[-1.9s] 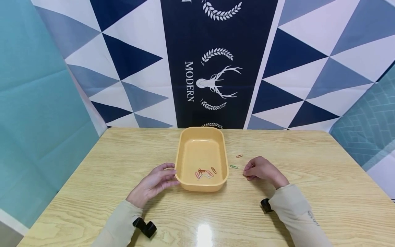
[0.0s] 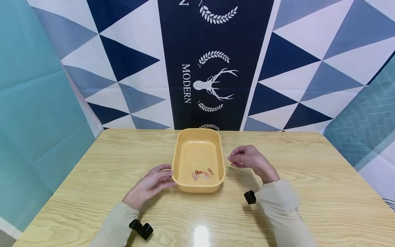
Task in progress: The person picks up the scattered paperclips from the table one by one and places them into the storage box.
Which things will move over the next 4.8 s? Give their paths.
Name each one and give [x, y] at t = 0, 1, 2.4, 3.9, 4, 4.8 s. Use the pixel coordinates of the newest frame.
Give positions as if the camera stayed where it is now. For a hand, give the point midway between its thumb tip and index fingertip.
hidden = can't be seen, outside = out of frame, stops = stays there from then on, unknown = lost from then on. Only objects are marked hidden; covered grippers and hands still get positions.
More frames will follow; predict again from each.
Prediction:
red paperclip: [231, 163] [214, 161] [212, 159] [211, 167] stops
right hand: [235, 158] [217, 156] [218, 156] [217, 149] [219, 147] [244, 156]

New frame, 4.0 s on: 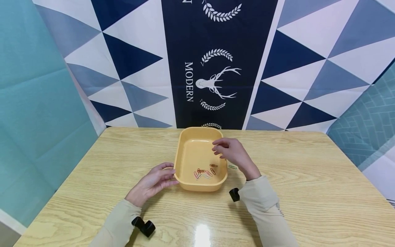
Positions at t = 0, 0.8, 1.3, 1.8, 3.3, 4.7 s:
green paperclip: [232, 167] [232, 167] [232, 167] [233, 166] hidden [241, 158]
right hand: [221, 146] [246, 155] [242, 165] [240, 167] [251, 165] [246, 154]

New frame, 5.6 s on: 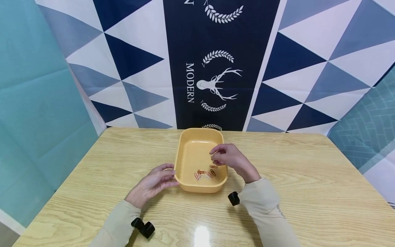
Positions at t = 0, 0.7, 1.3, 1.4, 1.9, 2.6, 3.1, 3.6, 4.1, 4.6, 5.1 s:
green paperclip: [214, 162] [213, 162] [202, 168] stops
right hand: [218, 156] [218, 157] [217, 156] [218, 155] [218, 154] [236, 144] [246, 151] [245, 155] [248, 158] [251, 160] [252, 158]

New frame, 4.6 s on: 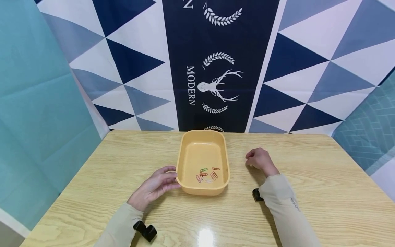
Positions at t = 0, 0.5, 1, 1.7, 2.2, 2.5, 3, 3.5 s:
red paperclip: hidden hidden hidden [245, 159] [230, 157] [217, 158] [214, 160] [214, 162]
right hand: [254, 162] [254, 159] [254, 160] [248, 154] [233, 150] [221, 152] [219, 157] [220, 157]

